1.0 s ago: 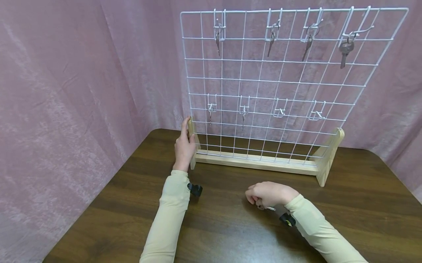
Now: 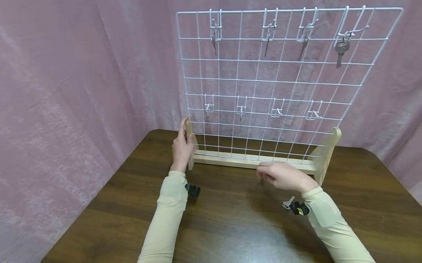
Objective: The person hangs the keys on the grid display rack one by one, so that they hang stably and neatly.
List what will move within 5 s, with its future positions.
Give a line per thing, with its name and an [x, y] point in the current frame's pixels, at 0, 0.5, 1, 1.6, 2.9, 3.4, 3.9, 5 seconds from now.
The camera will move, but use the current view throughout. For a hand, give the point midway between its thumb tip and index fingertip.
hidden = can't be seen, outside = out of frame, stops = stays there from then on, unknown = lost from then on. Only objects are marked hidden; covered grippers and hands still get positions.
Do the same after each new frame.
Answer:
silver key on a ring: [262, 183] [274, 156] [279, 133] [281, 124] [277, 123] stops
right hand: [260, 177] [272, 148] [281, 123] [284, 115] [280, 116] [288, 117] [274, 168] [283, 207]

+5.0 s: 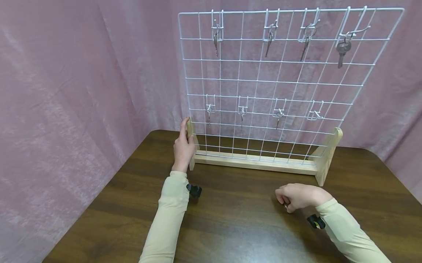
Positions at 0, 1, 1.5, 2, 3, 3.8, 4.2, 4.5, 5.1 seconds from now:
silver key on a ring: [287, 205] [286, 203] [285, 202] [289, 203] [290, 206] [306, 152] [304, 146] [302, 148] [315, 135]
right hand: [284, 207] [284, 204] [282, 201] [281, 199] [283, 198] [307, 148] [303, 139] [302, 139] [319, 123]

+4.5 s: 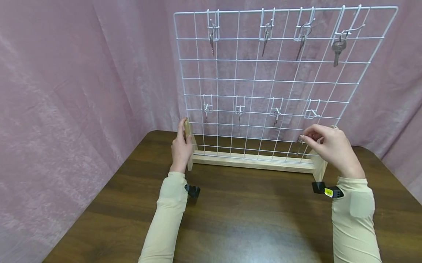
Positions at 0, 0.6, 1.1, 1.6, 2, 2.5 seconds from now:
silver key on a ring: [299, 147] [312, 134] [315, 129] [315, 126] [311, 125] [310, 120]
right hand: [299, 138] [315, 122] [320, 118] [321, 116] [316, 118] [314, 118]

